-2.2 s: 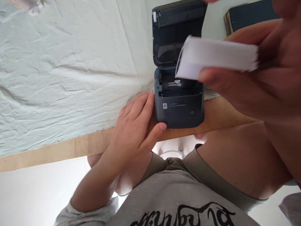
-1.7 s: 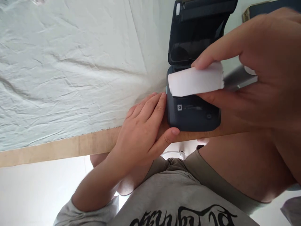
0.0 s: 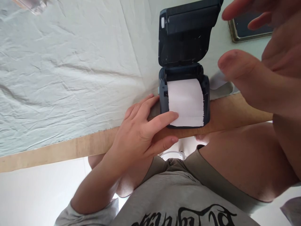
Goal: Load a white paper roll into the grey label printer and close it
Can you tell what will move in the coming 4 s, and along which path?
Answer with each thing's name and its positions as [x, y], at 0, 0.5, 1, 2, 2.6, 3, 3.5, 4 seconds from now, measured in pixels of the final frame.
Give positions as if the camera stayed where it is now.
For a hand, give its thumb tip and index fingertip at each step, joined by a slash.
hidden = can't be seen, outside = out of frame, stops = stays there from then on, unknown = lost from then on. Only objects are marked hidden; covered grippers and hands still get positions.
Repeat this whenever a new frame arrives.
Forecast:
grey label printer: [184, 96] [185, 94] [184, 94] [186, 92] [187, 90] [186, 92] [184, 96] [186, 98]
thin white paper roll with wide core: [185, 100] [187, 109] stops
left hand: [177, 137]/[174, 115] [175, 136]/[174, 114] [181, 142]/[175, 87] [186, 123]/[172, 91] [173, 127]/[171, 90] [178, 129]/[164, 89] [188, 134]/[167, 89] [186, 131]/[165, 87]

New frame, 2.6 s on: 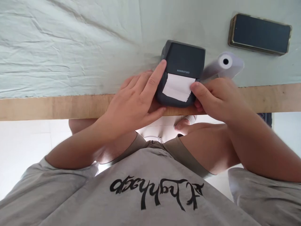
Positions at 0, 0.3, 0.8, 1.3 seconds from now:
grey label printer: [181, 74] [180, 76] [178, 78] [178, 82]
left hand: [161, 106]/[167, 70] [165, 108]/[161, 67] [173, 110]/[165, 66] [171, 110]/[163, 64]
right hand: [181, 80]/[202, 106] [179, 80]/[202, 107] [189, 77]/[197, 99] [194, 80]/[200, 105]

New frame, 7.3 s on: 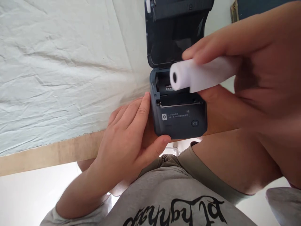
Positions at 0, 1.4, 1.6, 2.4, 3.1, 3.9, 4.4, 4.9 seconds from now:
white paper roll with narrow core: [202, 73] [181, 100] [184, 104] [183, 107] [185, 119] [183, 113] stops
left hand: [166, 137]/[160, 89] [170, 140]/[179, 110] [173, 146]/[181, 119] [171, 146]/[178, 126] [170, 144]/[178, 125] [178, 145]/[167, 92] [175, 138]/[155, 90] [177, 139]/[159, 91]

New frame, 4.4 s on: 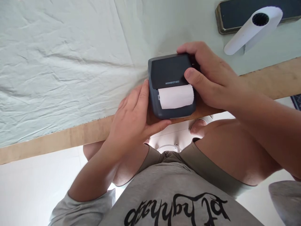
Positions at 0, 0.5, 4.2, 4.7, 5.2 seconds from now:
left hand: [170, 121]/[153, 81] [172, 122]/[156, 81] [169, 119]/[152, 77] [172, 118]/[156, 74] [169, 122]/[156, 77]
right hand: [180, 68]/[170, 56] [188, 66]/[176, 51] [176, 62]/[203, 80] unknown

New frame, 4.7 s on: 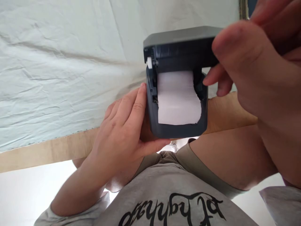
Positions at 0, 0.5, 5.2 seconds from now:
left hand: [176, 137]/[158, 80] [171, 139]/[157, 84] [160, 150]/[150, 77]

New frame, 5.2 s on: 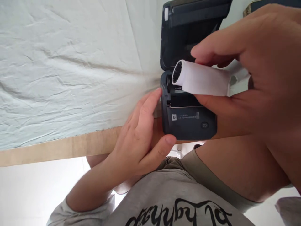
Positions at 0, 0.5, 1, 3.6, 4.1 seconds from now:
thin white paper roll with wide core: [201, 78] [191, 80] [193, 87] [193, 119] [193, 118]
left hand: [172, 149]/[168, 85] [176, 155]/[170, 93] [184, 153]/[174, 96] [180, 147]/[185, 115] [173, 141]/[182, 100]
right hand: [204, 69]/[177, 65] [185, 78]/[186, 79] [192, 82]/[197, 80] [213, 90]/[242, 105] [187, 99]/[249, 109]

